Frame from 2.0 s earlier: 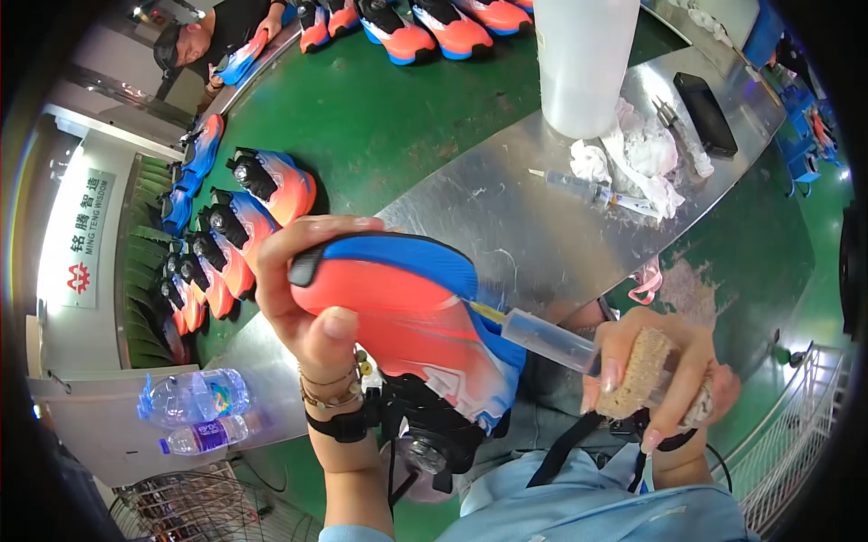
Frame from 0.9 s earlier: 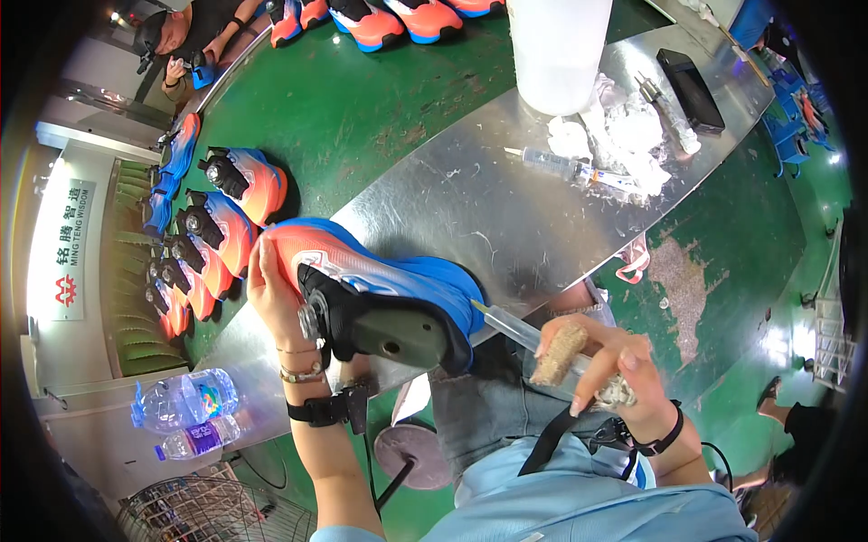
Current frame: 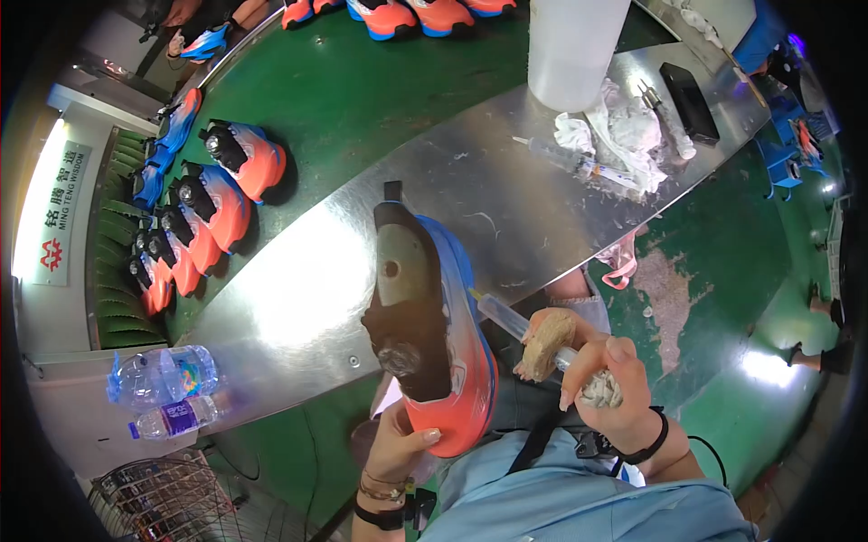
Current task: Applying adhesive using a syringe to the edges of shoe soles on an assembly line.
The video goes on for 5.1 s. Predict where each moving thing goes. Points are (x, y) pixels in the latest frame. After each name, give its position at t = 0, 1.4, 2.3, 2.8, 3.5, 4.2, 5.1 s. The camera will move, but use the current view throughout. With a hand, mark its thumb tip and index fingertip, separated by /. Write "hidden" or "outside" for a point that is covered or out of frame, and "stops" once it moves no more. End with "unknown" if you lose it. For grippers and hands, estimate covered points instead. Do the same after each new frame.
glue syringe held with a tan sponge block: (540, 339) (650, 358) (596, 375) (660, 358) (676, 199) (689, 223) (673, 192)
orange and blue sneaker: (431, 332) (464, 273) (490, 225) (421, 197) (275, 147) stops
orange and blue sneaker: (438, 14) (438, 14) (438, 14) (438, 14) (438, 14) (414, 53) (375, 343)
left hand: (438, 431)/(438, 394) (546, 295)/(553, 239) (534, 238)/(561, 234) (456, 214)/(470, 208) (377, 87)/(398, 96) (383, 62)/(398, 63) (277, 371)/(269, 346)
right hand: (615, 341)/(562, 409) (710, 426)/(646, 447) (602, 468)/(594, 446) (646, 466)/(634, 439) (703, 256)/(665, 268) (711, 276)/(678, 282) (689, 207)/(665, 223)

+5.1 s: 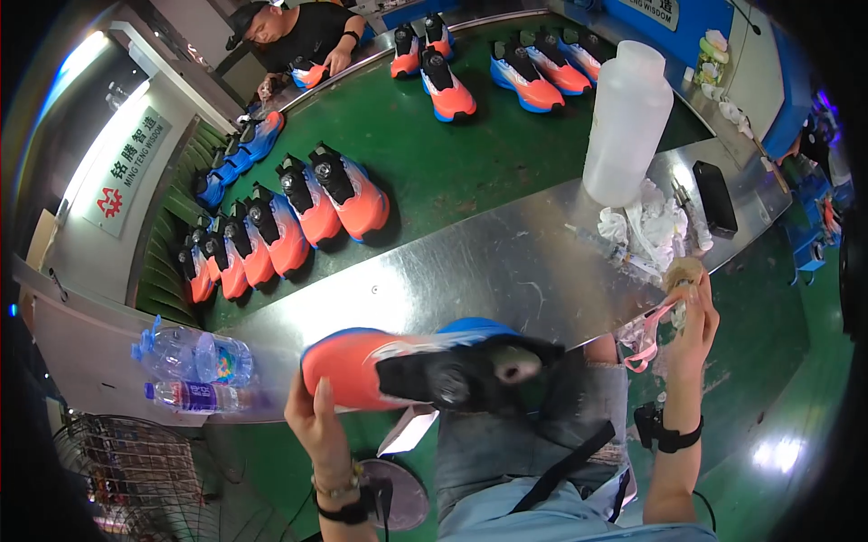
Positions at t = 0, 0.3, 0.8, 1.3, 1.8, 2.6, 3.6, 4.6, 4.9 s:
glue syringe held with a tan sponge block: (682, 278) (691, 347) (662, 370) (638, 350) (604, 360) (591, 359) (566, 345) (649, 396) (663, 396)
orange and blue sneaker: (427, 370) (487, 333) (551, 311) (536, 278) (502, 284) (448, 293) (481, 349) (509, 331) (523, 319)
left hand: (323, 382)/(318, 359) (476, 328)/(460, 246) (554, 333)/(541, 248) (506, 278)/(485, 208) (437, 235)/(442, 199) (367, 209)/(380, 206) (451, 428)/(455, 413) (541, 396)/(561, 362) (559, 371)/(574, 335)
right hand: (695, 291)/(674, 305) (771, 396)/(693, 409) (794, 372)/(706, 454) (753, 371)/(675, 419) (694, 365)/(627, 419) (635, 378)/(600, 407) (608, 355)/(578, 394) (719, 405)/(664, 454) (738, 402)/(673, 459)

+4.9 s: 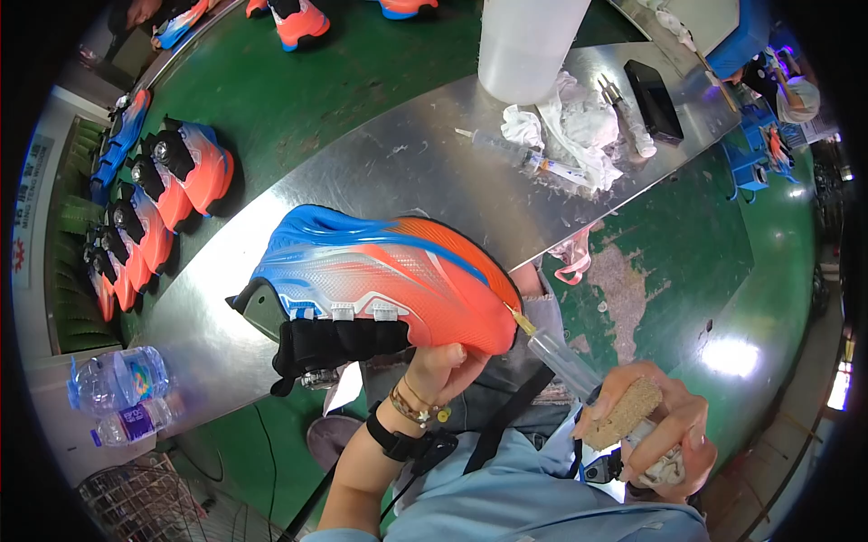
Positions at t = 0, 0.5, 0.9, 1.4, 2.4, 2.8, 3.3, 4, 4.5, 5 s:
glue syringe held with a tan sponge block: (599, 400) (580, 387) (566, 367) (529, 378) (622, 209) (608, 189) (631, 206) (653, 225) (659, 327) (630, 297)
orange and blue sneaker: (380, 291) (393, 271) (391, 221) (396, 200) (220, 114) stops
orange and blue sneaker: (298, 22) (298, 22) (298, 22) (298, 22) (298, 22) (298, 17) (288, 92) (311, 304) (386, 256) (365, 198)
left hand: (451, 348)/(476, 284) (469, 309)/(482, 241) (453, 250)/(479, 216) (443, 220)/(479, 221) (266, 118)/(293, 118) (285, 43)/(299, 53) (250, 166)/(274, 159) (206, 311)/(210, 288) (357, 236)/(329, 125) (416, 302)/(385, 121)
right hand: (716, 431)/(617, 481) (632, 490)/(571, 489) (596, 482)/(554, 472) (540, 480)/(524, 460) (636, 276)/(606, 283) (619, 230)/(599, 238) (648, 264)/(619, 269) (657, 255)/(615, 264) (804, 355)/(708, 442) (786, 290)/(703, 400)

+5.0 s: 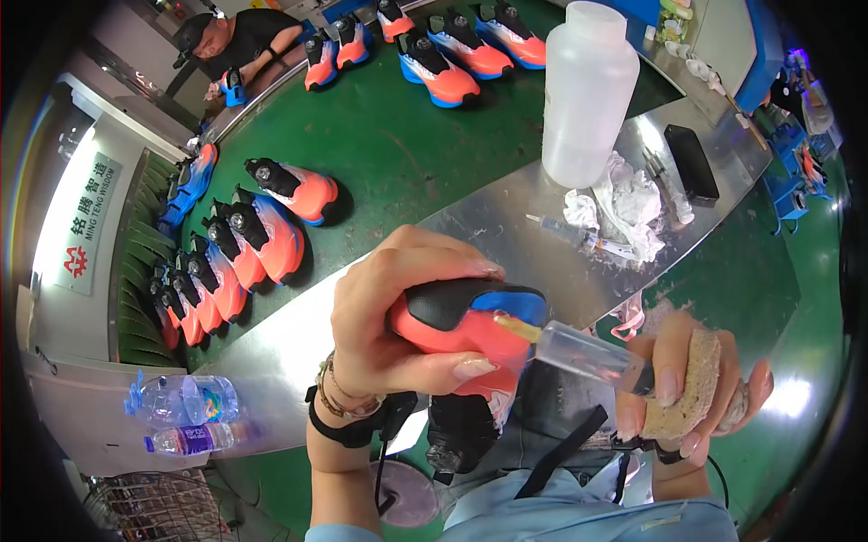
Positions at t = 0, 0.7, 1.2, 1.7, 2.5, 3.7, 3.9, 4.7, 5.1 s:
glue syringe held with a tan sponge block: (637, 374) (568, 363) (561, 381) (556, 375) (526, 353) (620, 428) (631, 418) (609, 401) (591, 418)
orange and blue sneaker: (468, 355) (439, 298) (422, 308) (398, 308) (405, 349) (467, 360) (479, 349) (504, 301) (499, 295)
left hand: (482, 387)/(461, 257) (348, 264)/(294, 199) (313, 246)/(277, 208) (300, 221)/(273, 197) (326, 406)/(307, 385) (520, 416)/(537, 360) (535, 390)/(542, 331) (540, 321)/(551, 289) (520, 307)/(547, 300)
right hand: (774, 356)/(689, 452) (671, 352)/(599, 428) (641, 373)/(592, 438) (618, 380)/(576, 425) (571, 360)/(536, 402) (706, 439)/(634, 495) (711, 433)/(641, 485) (657, 462)/(594, 476) (621, 490)/(582, 488)

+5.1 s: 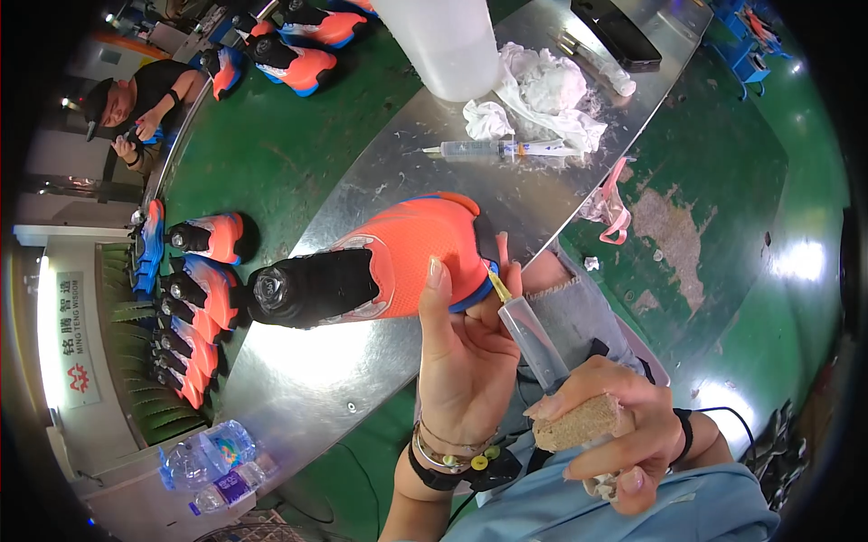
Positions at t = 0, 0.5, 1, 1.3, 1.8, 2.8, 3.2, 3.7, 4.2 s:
glue syringe held with a tan sponge block: (560, 386) (632, 341) (625, 198) (619, 121) (648, 144) (668, 305) (577, 399) (571, 399) (511, 347)
orange and blue sneaker: (377, 268) (355, 243) (215, 207) (222, 205) stops
orange and blue sneaker: (292, 62) (292, 62) (292, 62) (292, 62) (296, 111) (244, 495) (193, 499) (176, 445) (212, 371)
left hand: (424, 268)/(468, 243) (397, 238)/(426, 225) (237, 231)/(255, 220) (295, 96)/(327, 90) (283, 175)/(292, 160) (315, 431)/(224, 349) (361, 450)/(245, 332) (361, 456)/(248, 313) (264, 381)/(163, 350)
right hand: (616, 482)/(569, 478) (665, 462)/(617, 451) (675, 258)/(629, 278) (675, 153)/(627, 181) (714, 192)/(658, 216) (820, 280)/(735, 398) (840, 325)/(697, 515) (824, 394)/(670, 502) (685, 312)/(595, 431)

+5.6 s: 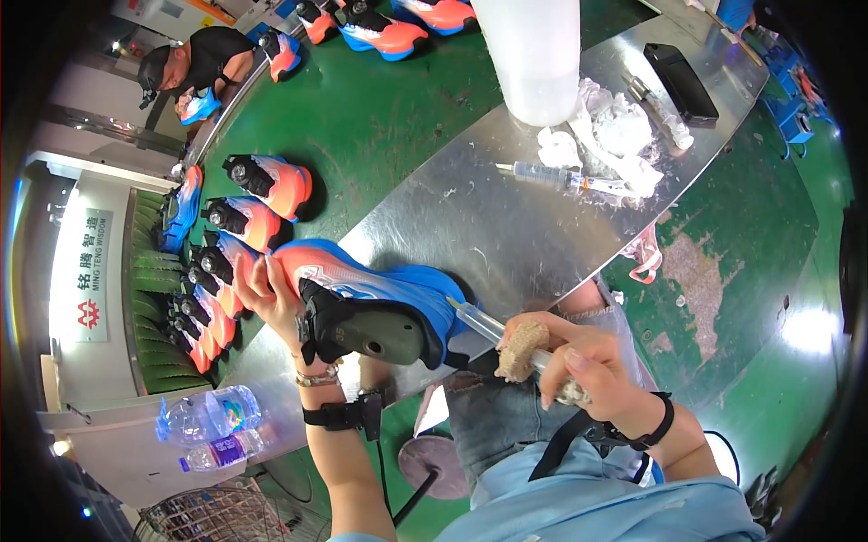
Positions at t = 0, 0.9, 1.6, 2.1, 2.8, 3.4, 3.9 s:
glue syringe held with a tan sponge block: (515, 346) (500, 359) (561, 396) (626, 395) (583, 368) (575, 375) (614, 276)
orange and blue sneaker: (369, 305) (424, 355) (434, 350) (446, 328) (431, 268) (423, 264) (428, 295)
left hand: (276, 262)/(244, 256) (419, 442)/(404, 410) (491, 431)/(506, 367) (524, 360)/(520, 291) (489, 268)/(506, 253) (483, 267)/(504, 253) (475, 327)/(502, 307)
right hand: (566, 351)/(545, 396) (553, 355)/(528, 409) (648, 401)/(585, 456) (727, 434)/(644, 485) (624, 454)/(576, 452) (602, 459)/(574, 448) (587, 376)/(572, 325)

